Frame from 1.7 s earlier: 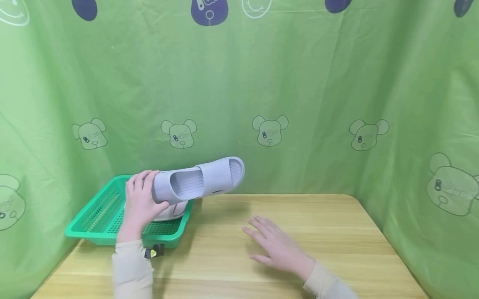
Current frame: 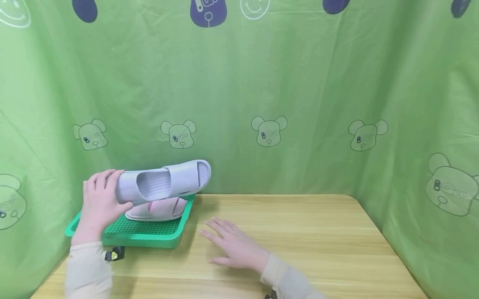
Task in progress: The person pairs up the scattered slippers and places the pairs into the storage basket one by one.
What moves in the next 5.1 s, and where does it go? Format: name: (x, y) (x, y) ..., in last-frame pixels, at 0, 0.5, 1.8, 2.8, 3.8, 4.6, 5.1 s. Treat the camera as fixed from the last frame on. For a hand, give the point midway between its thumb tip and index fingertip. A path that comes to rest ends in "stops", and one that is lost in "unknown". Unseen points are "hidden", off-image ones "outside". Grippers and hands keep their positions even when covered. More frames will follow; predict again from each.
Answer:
nested pair of gray slippers: (152, 184) (143, 186) (128, 194) (132, 208) (130, 213) stops
left hand: (141, 188) (132, 190) (115, 194) (122, 200) (123, 207) (131, 205) (140, 200)
right hand: (217, 244) (207, 241) unknown

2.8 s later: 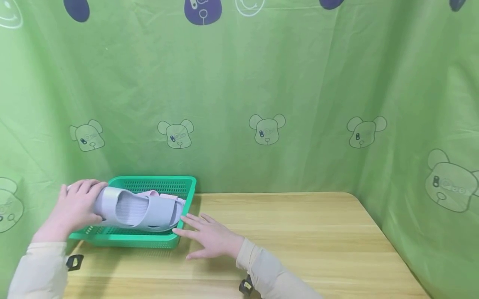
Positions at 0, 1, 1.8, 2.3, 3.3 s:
left hand: (119, 201) (121, 208) (128, 206) (138, 201) (136, 203)

